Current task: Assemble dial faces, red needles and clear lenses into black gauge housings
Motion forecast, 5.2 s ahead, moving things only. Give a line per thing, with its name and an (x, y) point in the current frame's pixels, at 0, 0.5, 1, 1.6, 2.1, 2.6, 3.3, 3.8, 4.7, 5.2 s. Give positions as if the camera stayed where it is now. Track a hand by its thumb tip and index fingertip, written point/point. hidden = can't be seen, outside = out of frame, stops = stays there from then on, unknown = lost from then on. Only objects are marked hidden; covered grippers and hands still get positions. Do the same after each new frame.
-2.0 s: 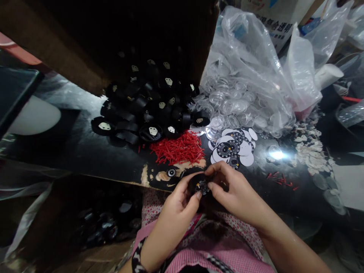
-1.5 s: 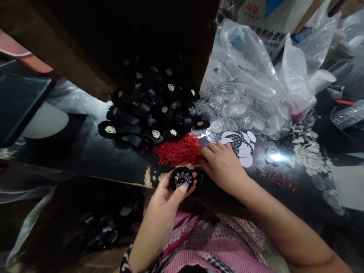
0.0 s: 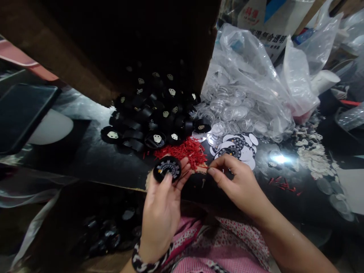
black gauge housing: (168, 170) (195, 170) (195, 177) (197, 171) (201, 172) (194, 168) (199, 176) (194, 180) hidden hidden
black printed dial face: (168, 171) (197, 173) hidden hidden (203, 173) hidden hidden hidden hidden hidden
black printed dial face: hidden hidden hidden hidden hidden hidden hidden hidden (228, 156) (211, 173)
red gauge needle: (204, 167) (198, 177) hidden hidden (203, 173) hidden hidden hidden hidden hidden
clear round lens: hidden hidden hidden hidden (216, 129) (195, 165) (200, 175) (196, 180) hidden hidden
left hand: (172, 171)/(175, 163) (197, 177)/(195, 164) (199, 182)/(197, 172) (197, 178)/(197, 167) (193, 172)/(194, 164) (193, 165)/(198, 159) (203, 176)/(204, 165) (201, 186)/(196, 168) (191, 176)/(194, 168) (177, 174)/(191, 166)
right hand: (208, 169)/(208, 173) (205, 176)/(203, 180) (206, 182)/(208, 191) (205, 174)/(203, 177) (225, 130)/(217, 121) (204, 178)/(196, 170) (203, 153)/(207, 171) (197, 152)/(199, 171) (226, 161)/(226, 145) (212, 175)/(209, 163)

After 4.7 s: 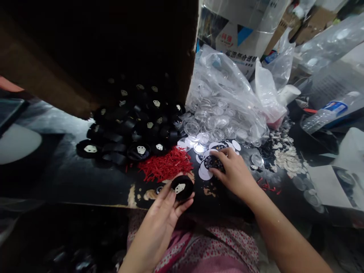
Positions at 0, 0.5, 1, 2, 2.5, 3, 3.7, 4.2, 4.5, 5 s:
black gauge housing: (182, 187) (176, 190) (186, 184) (167, 190) (165, 180) (164, 185) (173, 179) (181, 181) stops
black printed dial face: (212, 163) (195, 182) (189, 185) (168, 191) (166, 180) (165, 187) (174, 179) (184, 183) stops
red gauge needle: hidden hidden hidden hidden (183, 176) (185, 177) (183, 187) (186, 186) (187, 186) (188, 184)
left hand: (174, 187)/(178, 178) (159, 186)/(174, 177) (180, 185)/(182, 172) (166, 191)/(167, 182) (165, 180)/(165, 169) (164, 186)/(169, 176) (174, 181)/(169, 169) (184, 188)/(181, 177) (184, 191)/(181, 180) (182, 189)/(179, 170)
right hand: (211, 168)/(210, 153) (196, 183)/(193, 172) (198, 179)/(197, 180) (186, 170)/(190, 168) (184, 176)/(186, 176) (190, 179)/(189, 182) (191, 185)/(188, 188) (191, 185)/(192, 192) (191, 189)/(193, 197) (189, 185)/(185, 184)

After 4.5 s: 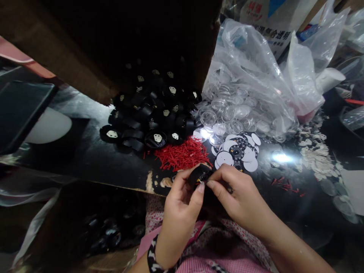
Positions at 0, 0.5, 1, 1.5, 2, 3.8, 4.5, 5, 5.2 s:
black gauge housing: (199, 175) (197, 173) (204, 173) (203, 168) (203, 178) hidden hidden hidden hidden
black gauge housing: (110, 134) (110, 134) (110, 134) (110, 134) (110, 134) hidden (195, 170) (205, 173) (206, 175)
black printed dial face: hidden hidden hidden hidden hidden (225, 160) (213, 169) (209, 176) (210, 178)
red gauge needle: (205, 177) (206, 176) (206, 175) (203, 168) hidden hidden hidden hidden hidden
clear round lens: hidden hidden hidden (240, 136) (205, 177) hidden hidden hidden hidden
left hand: (203, 182)/(199, 171) (200, 180)/(196, 160) (201, 177)/(199, 162) (194, 165)/(201, 161) (208, 178)/(209, 162) unknown
right hand: (210, 181)/(212, 190) (208, 177)/(203, 175) (223, 154)/(220, 157) (235, 138)/(230, 129) (205, 157)/(209, 169) (227, 166)/(223, 151) (214, 176)/(209, 162) (211, 169)/(217, 169) (212, 170)/(220, 172)

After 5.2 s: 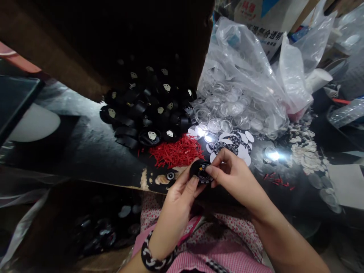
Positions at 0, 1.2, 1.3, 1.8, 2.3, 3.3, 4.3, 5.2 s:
black gauge housing: (201, 171) (181, 175) (184, 170) (188, 166) (189, 173) (198, 166) (200, 176) hidden
black printed dial face: (204, 174) (183, 176) (187, 171) (190, 166) (194, 167) (199, 167) hidden hidden
clear round lens: hidden hidden hidden hidden hidden (226, 126) (201, 176) hidden
left hand: (196, 176)/(197, 162) (182, 173)/(183, 165) (182, 170)/(183, 163) (189, 169)/(187, 158) (193, 177)/(194, 166) (192, 171)/(191, 156) (209, 176)/(209, 162) unknown
right hand: (206, 166)/(214, 168) (202, 162)/(206, 164) (200, 166)/(203, 168) (198, 171)/(196, 176) (201, 178)/(202, 187) (225, 130)/(226, 123) (203, 152)/(205, 169) (215, 165)/(213, 160)

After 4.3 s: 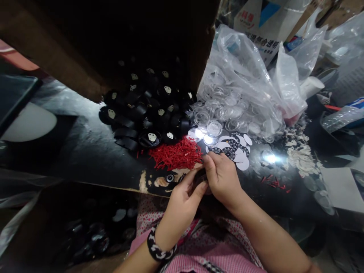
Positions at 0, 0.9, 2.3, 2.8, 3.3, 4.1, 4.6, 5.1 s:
black gauge housing: (127, 143) hidden (196, 184) (180, 170) (170, 167) (190, 174) (191, 170) (193, 170)
black printed dial face: hidden (215, 155) (198, 185) (181, 171) (172, 167) hidden hidden hidden
right hand: (203, 155)/(204, 172) (214, 167)/(212, 163) (208, 181)/(203, 175) (196, 166)/(199, 167) (197, 172)/(197, 175) (200, 178)/(200, 187) (199, 173)/(197, 175) (199, 172)/(198, 173)

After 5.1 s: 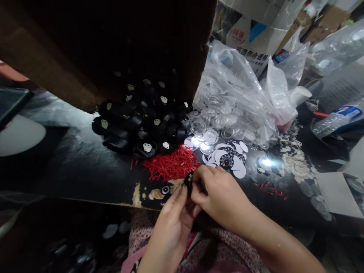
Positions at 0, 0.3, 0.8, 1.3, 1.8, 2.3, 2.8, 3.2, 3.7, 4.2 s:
black gauge housing: (191, 182) (189, 179) (185, 184) (192, 191) hidden hidden hidden hidden hidden hidden
black gauge housing: (146, 149) (146, 149) (146, 149) (146, 149) (146, 149) (134, 158) (183, 178) (183, 177) (198, 184) (176, 193)
black printed dial face: hidden hidden hidden hidden hidden (212, 171) (201, 180) (208, 182) (201, 187) (178, 194)
clear round lens: hidden hidden (185, 180) (193, 190) hidden hidden hidden hidden hidden hidden
left hand: (188, 185)/(193, 180) (183, 182)/(188, 174) (182, 179)/(189, 170) (200, 189)/(201, 176) (112, 192)/(110, 174) (143, 163)/(133, 144) (170, 172)/(185, 167) (176, 176)/(185, 167) (194, 186)/(196, 174) (182, 197)/(179, 183)
right hand: (196, 183)/(195, 184) (207, 154)/(205, 152) (197, 176)/(185, 166) (191, 168)/(196, 184) (175, 194)/(178, 202) (215, 175)/(211, 162) (205, 184)/(201, 176) (210, 175)/(208, 175) (205, 175)/(210, 178) (204, 183)/(200, 183)

